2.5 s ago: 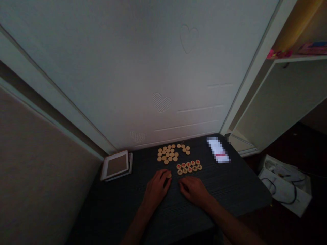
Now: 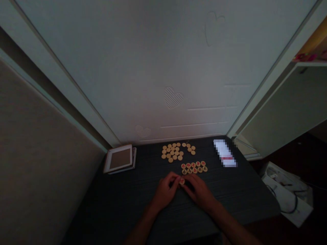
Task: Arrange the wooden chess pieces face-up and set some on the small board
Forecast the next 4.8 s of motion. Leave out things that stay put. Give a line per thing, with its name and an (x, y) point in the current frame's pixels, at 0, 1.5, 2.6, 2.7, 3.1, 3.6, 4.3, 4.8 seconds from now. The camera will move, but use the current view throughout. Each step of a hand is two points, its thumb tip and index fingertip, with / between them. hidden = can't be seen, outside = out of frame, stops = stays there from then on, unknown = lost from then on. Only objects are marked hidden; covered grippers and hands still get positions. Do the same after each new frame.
round wooden chess piece: (182, 182) (186, 180) (184, 178) (184, 178) (183, 178) (183, 179) (178, 167) (178, 167)
left hand: (181, 178)/(181, 182) (185, 183)/(187, 180) (183, 181)/(184, 175) (183, 181)/(184, 174) (182, 181)/(184, 173) (182, 184)/(183, 175) (178, 170)/(180, 166) (178, 171)/(178, 165)
right hand: (184, 186)/(181, 180) (187, 182)/(186, 181) (186, 184)/(183, 177) (186, 184)/(183, 175) (187, 183)/(183, 175) (186, 184)/(183, 177) (191, 180)/(186, 177) (191, 181)/(186, 178)

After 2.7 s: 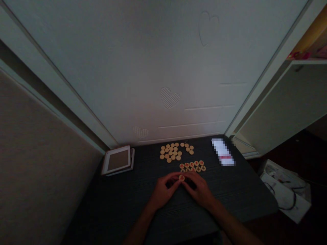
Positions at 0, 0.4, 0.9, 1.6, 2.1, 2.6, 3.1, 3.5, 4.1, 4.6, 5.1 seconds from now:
round wooden chess piece: (182, 178) (181, 178) (181, 179) (176, 168) stops
round wooden chess piece: (169, 161) (169, 161) (169, 161) (169, 161) (169, 161) (169, 161) (169, 161) (169, 161) (169, 160) (170, 174) (179, 177)
left hand: (181, 182)/(182, 174) (181, 181)/(182, 174) (180, 184)/(181, 175) (176, 171)/(178, 167) (176, 171)/(177, 165) (176, 171)/(178, 166) (176, 171)/(177, 167) (176, 171)/(178, 167) (171, 168)/(172, 160) (170, 180)/(173, 176) (180, 181)/(182, 176)

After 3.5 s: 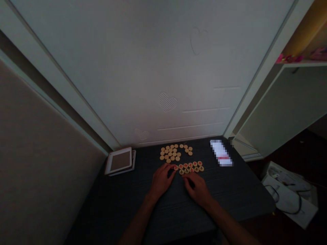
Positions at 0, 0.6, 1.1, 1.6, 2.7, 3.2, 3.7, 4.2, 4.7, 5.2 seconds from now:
round wooden chess piece: (168, 161) (168, 161) (170, 174) (178, 177) (180, 180) (178, 179) (179, 180) (180, 181) (180, 179) (181, 182)
left hand: (175, 171)/(177, 167) (170, 168)/(172, 161) (169, 180)/(172, 176) (178, 180)/(180, 176) (178, 180)/(179, 178) (177, 179)/(178, 177) (178, 180)/(179, 177) (179, 180)/(181, 179) (180, 182)/(181, 178) (181, 188)/(182, 181)
right hand: (187, 180)/(182, 178) (187, 180)/(182, 178) (187, 180)/(182, 178) (185, 182)/(180, 177) (181, 184)/(178, 179) (182, 186)/(178, 178) (180, 185)/(179, 180) (180, 186)/(180, 181) (182, 183)/(180, 178) (180, 184)/(183, 183)

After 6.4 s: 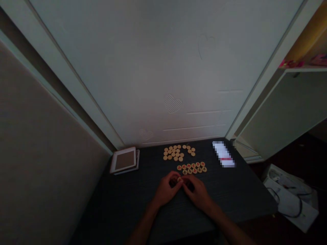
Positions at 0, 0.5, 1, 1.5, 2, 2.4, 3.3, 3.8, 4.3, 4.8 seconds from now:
round wooden chess piece: (179, 180) (179, 187) (180, 192) (180, 194) (177, 176) (179, 174) stops
round wooden chess piece: (193, 149) (193, 149) (193, 149) (193, 149) (193, 149) (193, 149) (193, 149) (193, 150) (195, 149) (180, 186)
left hand: (183, 180)/(183, 179) (181, 190)/(183, 184) (181, 197)/(182, 189) (179, 193)/(181, 192) (178, 182)/(180, 176) (178, 178)/(178, 174) (174, 193)/(176, 192) (173, 192)/(176, 192) (173, 191)/(176, 192) (173, 191)/(175, 188)
right hand: (184, 185)/(181, 179) (182, 191)/(181, 187) (183, 196)/(181, 191) (182, 198)/(180, 195) (189, 190)/(187, 185) (195, 186)/(192, 186) (197, 161)/(195, 159) (195, 152)/(191, 150) (197, 152)/(194, 148) (180, 187)/(177, 185)

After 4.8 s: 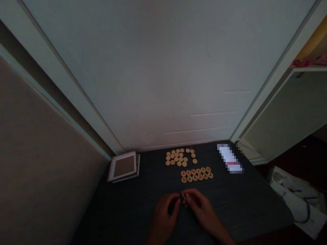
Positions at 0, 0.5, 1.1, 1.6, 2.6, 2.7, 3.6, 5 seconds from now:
round wooden chess piece: (187, 195) (183, 197) (182, 199) (181, 199) (183, 200) (183, 201) (182, 200) (196, 189)
right hand: (187, 198)/(182, 195) (185, 203)/(180, 195) (184, 202)/(180, 197) (184, 201)/(180, 198) (184, 202)/(182, 199) (183, 202)/(182, 200) (184, 202)/(180, 196) (197, 195)/(194, 188)

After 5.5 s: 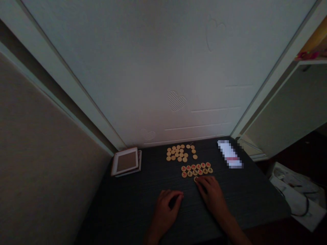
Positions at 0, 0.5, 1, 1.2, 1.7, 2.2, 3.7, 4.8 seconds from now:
round wooden chess piece: (195, 157) (195, 157) (195, 157) (195, 156) (187, 191) (182, 193) (183, 193) (184, 195)
left hand: (181, 196)/(184, 196) (182, 196)/(184, 195) (181, 195)/(183, 194) (181, 195)/(183, 194) (180, 195)/(181, 191) (183, 195)/(182, 194) (183, 197)/(183, 189) (184, 199)/(184, 191)
right hand: (198, 184)/(195, 180) (205, 175)/(202, 172) (194, 157)/(196, 157) (194, 158)/(194, 157) (188, 195)/(186, 188) (185, 196)/(182, 193) (185, 196)/(182, 190) (186, 192)/(186, 196)

